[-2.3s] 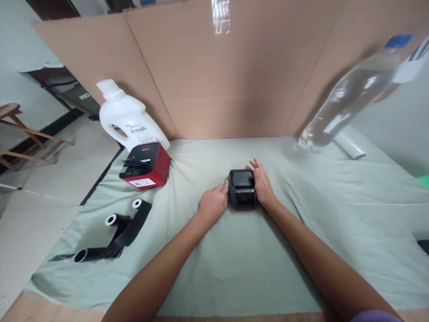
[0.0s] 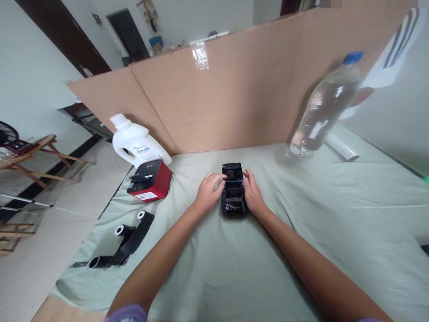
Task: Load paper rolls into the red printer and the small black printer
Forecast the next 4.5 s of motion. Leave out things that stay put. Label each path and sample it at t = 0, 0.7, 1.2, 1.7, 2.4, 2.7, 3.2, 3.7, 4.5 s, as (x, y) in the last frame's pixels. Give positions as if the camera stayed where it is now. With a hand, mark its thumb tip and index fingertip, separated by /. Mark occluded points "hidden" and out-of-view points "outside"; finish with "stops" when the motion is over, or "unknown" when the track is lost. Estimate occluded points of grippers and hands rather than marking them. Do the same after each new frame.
black paper roll with white core: (233, 190) (233, 188) (230, 184) (156, 220) (155, 216) stops
black paper roll with white core: (123, 231) (123, 231) (123, 231) (123, 231) (123, 231) (121, 231) (102, 228) (221, 186) (230, 180)
left hand: (225, 182)/(230, 176) (230, 191)/(234, 189) (229, 186)/(234, 180) (159, 221)/(155, 214) (113, 222)/(112, 220) (125, 226)/(127, 225) (113, 221)/(112, 222) (224, 191)/(220, 180) (232, 206)/(221, 184)
right hand: (244, 177)/(244, 169) (241, 179)/(239, 172) (241, 180)/(240, 172) (241, 179)/(241, 172) (241, 179)/(240, 172) (240, 178)/(240, 172) (241, 178)/(241, 171) (226, 190)/(220, 181) (234, 182)/(231, 179)

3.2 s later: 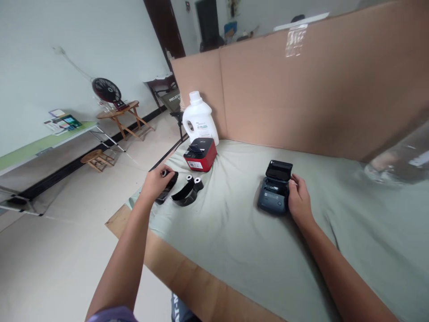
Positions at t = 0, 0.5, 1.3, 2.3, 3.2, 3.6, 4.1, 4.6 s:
small black printer: (275, 191) (275, 194) (275, 194) (277, 189) (276, 193) (275, 194) (318, 206) outside
black paper roll with white core: (168, 174) (279, 177) (280, 178) (277, 187) hidden hidden hidden hidden
left hand: (174, 173)/(173, 174) (280, 183)/(276, 172) (276, 201)/(267, 179) (277, 207)/(276, 200) (265, 197)/(267, 192) (267, 187)/(264, 177) (314, 193)/(298, 181) outside/(418, 206)
right hand: (292, 181)/(291, 174) (283, 182)/(278, 172) (284, 182)/(279, 178) (286, 174)/(296, 164) (285, 190)/(283, 180) (284, 192)/(282, 178) (336, 217)/(325, 203) outside

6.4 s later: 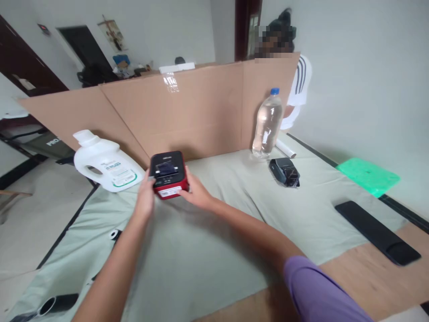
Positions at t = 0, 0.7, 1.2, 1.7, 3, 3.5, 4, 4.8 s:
red printer with black lid: (169, 174) (215, 192) (216, 195) (217, 195) (217, 192) (217, 193) (217, 194) (212, 194)
black paper roll with white core: (116, 236) (116, 236) (116, 236) (116, 236) (116, 236) (116, 236) (116, 236) (166, 188)
black paper roll with white core: hidden hidden hidden hidden (174, 187) (81, 229) (90, 236) (92, 240)
left hand: (156, 179)/(156, 166) (202, 200)/(196, 185) (203, 204)/(197, 188) (200, 199)/(199, 187) (180, 188)/(179, 181) (93, 223)/(85, 221) (102, 224)/(96, 223) (165, 197)/(164, 186)

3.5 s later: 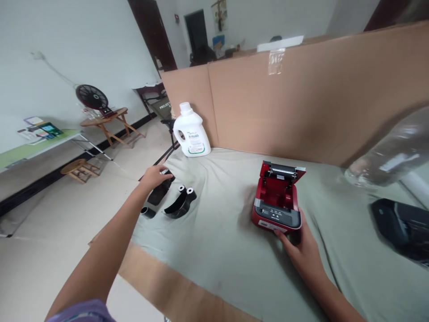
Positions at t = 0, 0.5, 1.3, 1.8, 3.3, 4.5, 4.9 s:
black paper roll with white core: (182, 191) (182, 191) (239, 179) (276, 192) (277, 201) hidden hidden
black paper roll with white core: (166, 175) (169, 183) stops
left hand: (173, 175)/(169, 171) (178, 179)/(173, 175) (236, 188)/(237, 176) (279, 195)/(276, 181) (284, 234)/(287, 219) (263, 196)/(252, 202) (261, 196)/(253, 204)
right hand: (277, 228)/(295, 205) (277, 227)/(294, 204) (292, 202)/(285, 190) (281, 198)/(277, 192) (300, 176)/(298, 183) (293, 207)/(295, 188) (293, 205)/(293, 189)

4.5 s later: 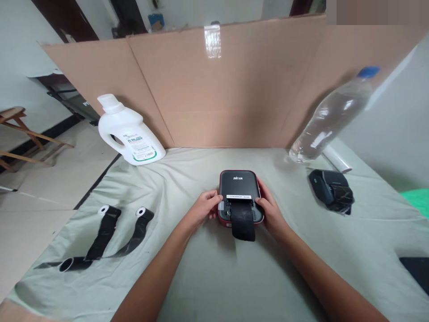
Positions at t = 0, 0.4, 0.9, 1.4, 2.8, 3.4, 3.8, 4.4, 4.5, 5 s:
small black printer: (330, 191) (330, 191) (330, 191) (330, 191) (330, 191) (327, 189) (259, 196) (234, 204) stops
red printer with black lid: (240, 198) (240, 199) (242, 199) (189, 172) hidden (144, 174) stops
left hand: (226, 197)/(216, 204) (224, 196)/(218, 206) (230, 196)/(224, 182) (172, 172)/(169, 154) unknown
right hand: (255, 198)/(254, 178) (254, 197)/(252, 180) (254, 222)/(256, 193) (186, 197)/(200, 161) (221, 199)/(218, 188) (315, 187)/(339, 174) (251, 198)/(264, 180) (221, 205)/(238, 185) (224, 201)/(241, 183) (247, 203)/(244, 191)

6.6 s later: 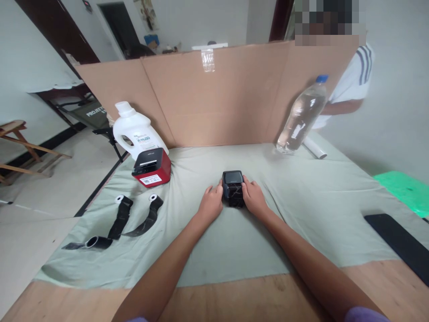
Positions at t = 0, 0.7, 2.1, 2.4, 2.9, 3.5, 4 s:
left hand: (216, 198)/(224, 182) (215, 199)/(223, 183) (212, 194)/(225, 181) (213, 193)/(224, 181) (213, 192)/(224, 181) (213, 192)/(221, 179) (220, 181)/(222, 165)

